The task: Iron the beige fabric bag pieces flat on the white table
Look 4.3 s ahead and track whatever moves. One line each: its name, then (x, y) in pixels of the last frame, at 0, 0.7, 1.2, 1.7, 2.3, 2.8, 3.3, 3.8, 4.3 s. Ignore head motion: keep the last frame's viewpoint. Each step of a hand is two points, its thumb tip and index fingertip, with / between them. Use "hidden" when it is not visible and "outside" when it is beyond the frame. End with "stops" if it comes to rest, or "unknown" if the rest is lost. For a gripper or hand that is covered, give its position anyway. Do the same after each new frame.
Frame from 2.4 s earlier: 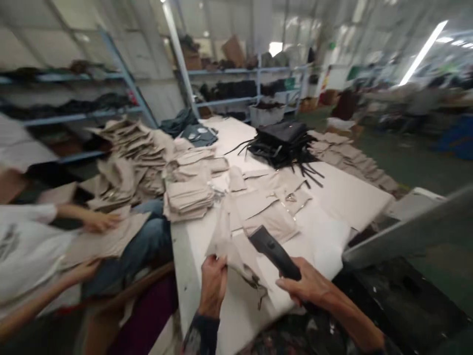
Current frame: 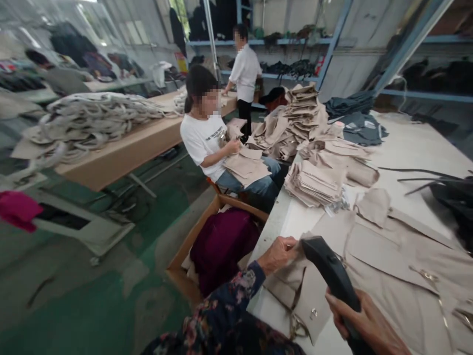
black handheld trimmer tool: (331, 274) (383, 345) (374, 342) (331, 276) outside outside outside outside outside
beige bag piece with clasp: (299, 286) (313, 274) (317, 278) (314, 270) (322, 279) hidden hidden hidden hidden
beige bag piece with clasp: (392, 286) (392, 286) (392, 286) (392, 286) (392, 286) (392, 286) (392, 286) (387, 295) (410, 320)
left hand: (307, 254)/(305, 258) (304, 286)/(310, 273) (311, 290)/(311, 271) (307, 289)/(308, 271) (295, 314)/(306, 301) unknown
right hand: (324, 292)/(335, 311) outside (360, 347)/outside (322, 280)/(329, 292) outside outside outside outside outside

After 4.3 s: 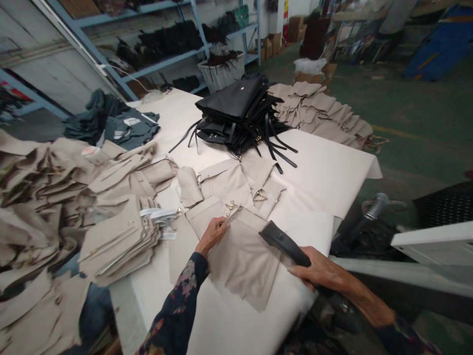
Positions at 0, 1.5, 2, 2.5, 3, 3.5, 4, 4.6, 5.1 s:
black handheld trimmer tool: (286, 247) hidden hidden outside outside (251, 339) (243, 333) outside outside
beige bag piece with clasp: (240, 251) hidden hidden (241, 289) (243, 272) (242, 277) (243, 287) stops

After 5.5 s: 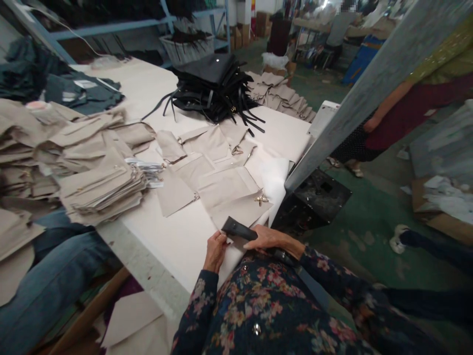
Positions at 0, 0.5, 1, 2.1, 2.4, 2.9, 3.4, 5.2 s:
black handheld trimmer tool: (241, 231) (263, 221) (269, 198) (271, 205) (261, 201) (256, 183) (250, 188) hidden
beige bag piece with clasp: (231, 199) (227, 203) (227, 200) (226, 201) (232, 201) (242, 210) (242, 210) hidden
left hand: (228, 235)/(227, 234) (218, 235)/(214, 241) (220, 235)/(218, 242) (240, 201)/(242, 201) (237, 193)/(240, 196) (242, 192)/(243, 190) (243, 194)/(244, 189) unknown
right hand: (247, 250)/(254, 248) (265, 237)/(274, 239) (265, 210)/(273, 214) (269, 219)/(278, 223) (262, 218)/(270, 220) (256, 199)/(263, 203) (251, 205)/(259, 208) unknown

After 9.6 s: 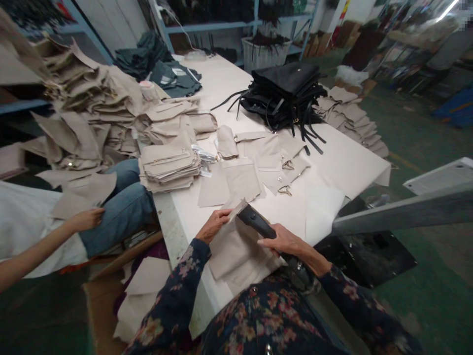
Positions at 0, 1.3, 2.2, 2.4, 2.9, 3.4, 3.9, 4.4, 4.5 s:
black handheld trimmer tool: (258, 222) (292, 215) (271, 229) (271, 220) (269, 228) (270, 218) (260, 207) (260, 211) (263, 209)
beige bag piece with clasp: (238, 251) (206, 192) (210, 222) (211, 225) (212, 225) (212, 225) (216, 229) (220, 234) (220, 235)
left hand: (231, 221)/(241, 214) (213, 200)/(223, 182) unknown
right hand: (260, 241)/(266, 241) (289, 232)/(299, 242) (269, 243)/(278, 249) (269, 230)/(277, 239) (268, 238)/(278, 246) (270, 233)/(279, 238) (259, 221)/(268, 229) stops

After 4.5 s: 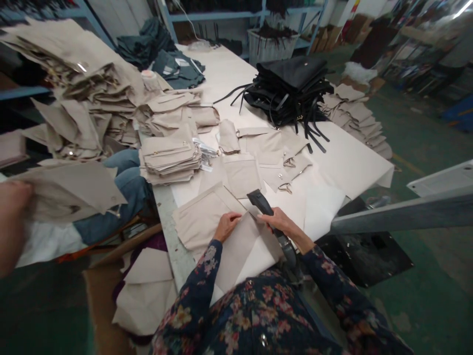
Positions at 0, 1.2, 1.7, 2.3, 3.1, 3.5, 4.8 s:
black handheld trimmer tool: (262, 205) (241, 279) (245, 274) (228, 266) (205, 257) (241, 277) (263, 251)
left hand: (240, 221)/(243, 219) (206, 286)/(213, 270) (212, 289)/(220, 272) (210, 286)/(218, 271) (211, 285)/(219, 270) (211, 286)/(219, 272) (182, 226)/(178, 224)
right hand: (258, 218)/(267, 225) (250, 302)/(257, 294) (253, 293)/(259, 286) (239, 283)/(248, 278) (210, 272)/(222, 266) (250, 296)/(261, 290) (266, 272)/(274, 271)

